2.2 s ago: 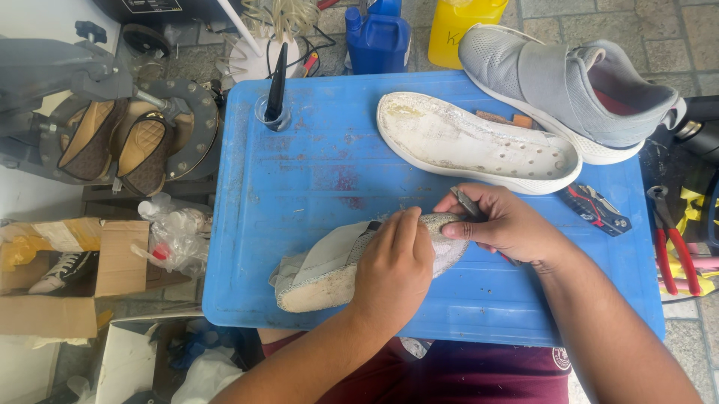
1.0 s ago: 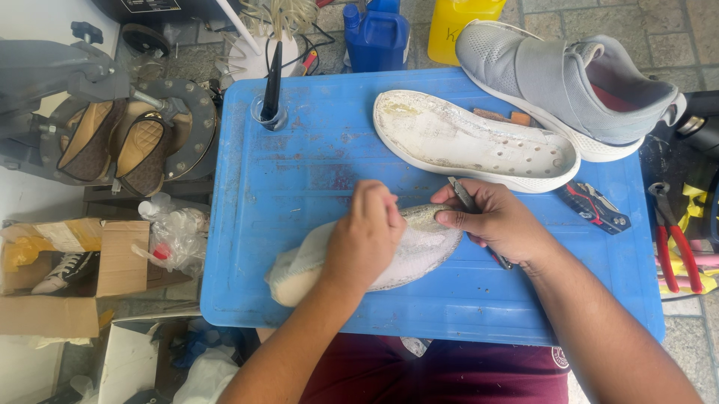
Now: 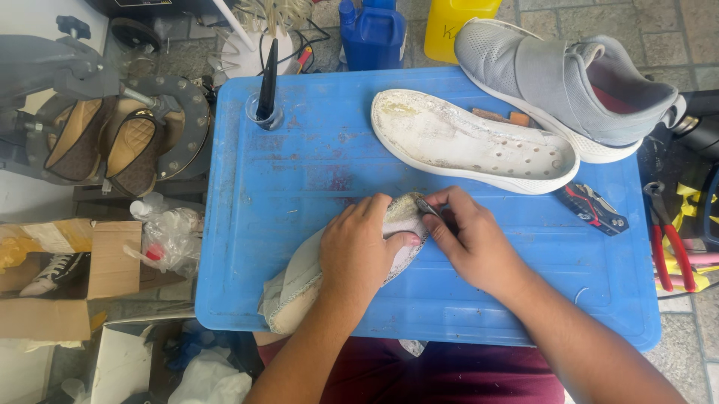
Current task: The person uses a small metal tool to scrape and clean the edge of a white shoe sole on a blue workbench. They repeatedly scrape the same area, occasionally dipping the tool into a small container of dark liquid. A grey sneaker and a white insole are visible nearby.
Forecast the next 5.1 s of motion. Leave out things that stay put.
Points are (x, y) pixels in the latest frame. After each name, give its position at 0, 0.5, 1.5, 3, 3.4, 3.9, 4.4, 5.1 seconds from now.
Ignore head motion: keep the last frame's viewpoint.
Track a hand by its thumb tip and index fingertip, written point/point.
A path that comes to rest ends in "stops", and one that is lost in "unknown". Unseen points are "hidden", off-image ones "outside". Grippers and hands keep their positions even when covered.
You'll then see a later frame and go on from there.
slim metal craft knife: (447, 227) (443, 224) (439, 233) stops
left hand: (418, 241)/(387, 206) (416, 236)/(385, 197) (404, 231)/(386, 197) (406, 231)/(387, 201) stops
right hand: (429, 221)/(429, 205) (422, 219)/(424, 207) (412, 230)/(414, 212) stops

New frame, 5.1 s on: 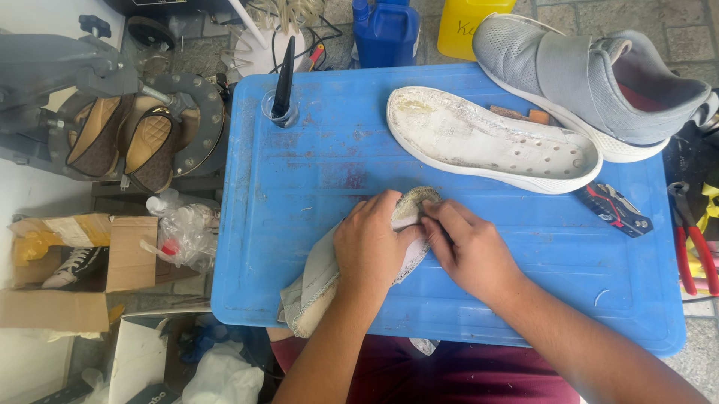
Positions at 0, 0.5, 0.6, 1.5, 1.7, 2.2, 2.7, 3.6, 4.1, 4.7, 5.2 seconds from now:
slim metal craft knife: (448, 235) (449, 230) (448, 233) (449, 232) (448, 234) (445, 237) (445, 237) (449, 230) (446, 231) (454, 221) (474, 207)
left hand: (418, 228)/(398, 204) (423, 233)/(398, 208) (420, 230)/(399, 207) (419, 231)/(397, 206) (421, 230)/(397, 205) (419, 229)/(399, 204) (417, 228)/(396, 204) (422, 233)/(399, 206) (418, 230)/(397, 204) (427, 235)/(396, 204) (431, 236)/(397, 202)
right hand: (424, 226)/(424, 209) (426, 221)/(429, 209) (425, 227)/(425, 210) (423, 223)/(427, 210) (426, 223)/(428, 208) (422, 230)/(422, 215) (422, 228)/(422, 212) (424, 230)/(412, 201) (418, 227)/(407, 201) (423, 217)/(413, 193) (444, 204)/(436, 179)

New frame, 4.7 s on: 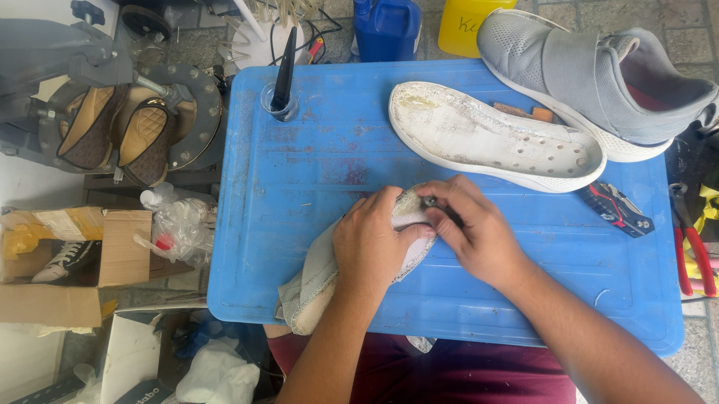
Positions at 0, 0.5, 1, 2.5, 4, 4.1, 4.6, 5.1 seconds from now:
grey soleless shoe upper: (354, 257) (356, 259) (353, 245) stops
slim metal craft knife: (461, 220) (482, 206) (485, 217) (489, 201) (486, 189) (486, 188) (492, 189) (500, 187)
left hand: (432, 233)/(401, 201) (436, 234)/(402, 199) (435, 255)/(422, 211) (441, 242)/(420, 204) (442, 246)/(421, 210) (442, 246)/(420, 209) (442, 244)/(424, 208) (437, 216)/(422, 215)
right hand: (429, 215)/(420, 190) (451, 202)/(444, 176) (450, 225)/(438, 208) (451, 225)/(441, 209) (430, 229)/(438, 219) (430, 230)/(438, 220) (443, 227)/(447, 212) (452, 213)/(454, 195)

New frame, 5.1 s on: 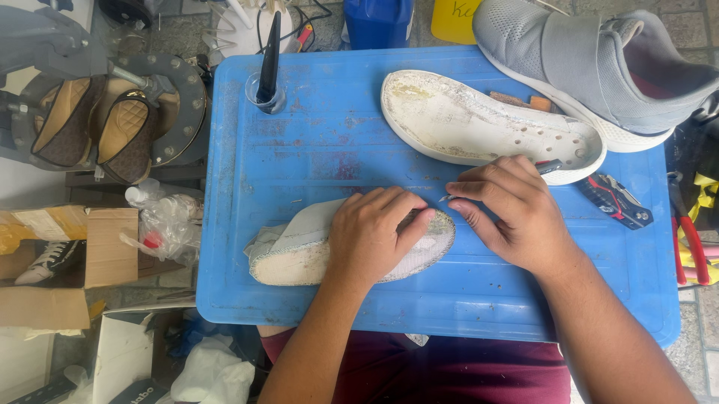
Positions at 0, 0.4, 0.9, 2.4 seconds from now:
slim metal craft knife: (500, 182) (508, 185) (495, 214) (453, 220)
left hand: (434, 212)/(418, 212) (415, 212)/(414, 184) (426, 223)/(406, 170) (422, 219)/(395, 186)
right hand: (449, 210)/(452, 191) (457, 207)/(462, 189) (454, 211)/(455, 181) (426, 207)/(426, 188)

